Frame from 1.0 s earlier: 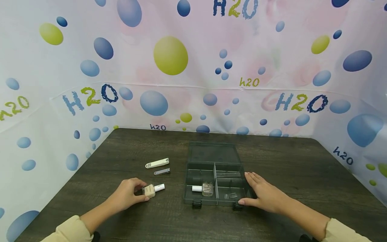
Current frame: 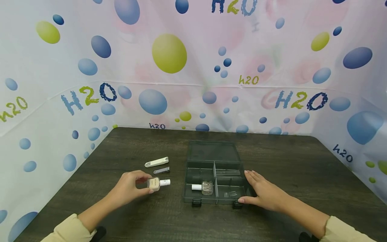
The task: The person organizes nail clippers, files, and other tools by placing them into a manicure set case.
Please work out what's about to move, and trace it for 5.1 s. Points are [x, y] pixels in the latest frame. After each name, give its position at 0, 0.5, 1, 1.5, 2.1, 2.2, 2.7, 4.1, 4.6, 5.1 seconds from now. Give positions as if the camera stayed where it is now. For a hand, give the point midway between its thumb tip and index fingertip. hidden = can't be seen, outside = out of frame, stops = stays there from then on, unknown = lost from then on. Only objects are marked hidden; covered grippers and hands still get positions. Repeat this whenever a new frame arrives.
beige nail polish bottle with white cap: [157, 184] [168, 182] [182, 181] [196, 185] [200, 190] [200, 190] [199, 193] stops
left hand: [151, 186] [162, 184] [176, 183] [191, 186] [196, 189] [196, 191] [193, 192] [191, 178] [177, 167] [163, 168]

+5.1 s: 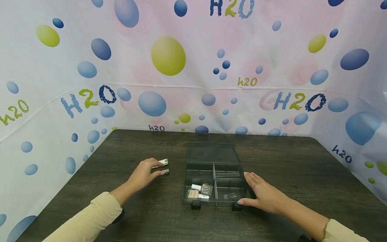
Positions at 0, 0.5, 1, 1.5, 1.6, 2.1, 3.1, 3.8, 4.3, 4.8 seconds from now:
small silver nail clipper: [164, 171] [162, 171] [162, 172] [161, 172] [161, 171] [161, 174] [173, 167] [191, 165] [203, 167] [202, 171]
left hand: [163, 170] [158, 175] [157, 176] [157, 176] [157, 177] [156, 178] [168, 171] [187, 169] [197, 170] [197, 172]

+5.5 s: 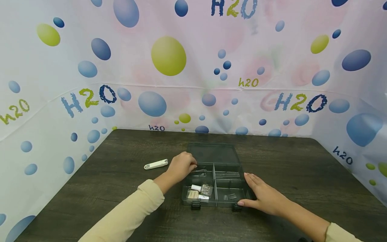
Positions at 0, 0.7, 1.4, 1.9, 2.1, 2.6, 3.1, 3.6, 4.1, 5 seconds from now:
large white nail clipper: [157, 164] [157, 164] [157, 164] [157, 164] [157, 164] [156, 166] [156, 168] [157, 167] [158, 167] [165, 165]
left hand: [196, 167] [179, 157] [159, 157] [152, 159] [152, 162] [150, 167] [150, 168] [152, 165] [152, 164] [159, 161]

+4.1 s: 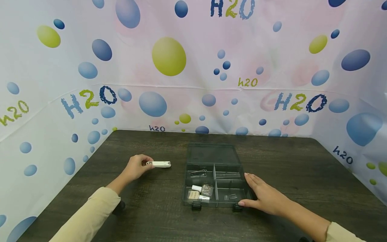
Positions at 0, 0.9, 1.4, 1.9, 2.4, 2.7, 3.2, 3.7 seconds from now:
large white nail clipper: [159, 164] [167, 160] [178, 165] [193, 171] [201, 174] [200, 175] stops
left hand: [152, 165] [160, 162] [171, 167] [186, 172] [196, 174] [198, 175] [194, 177] [191, 177]

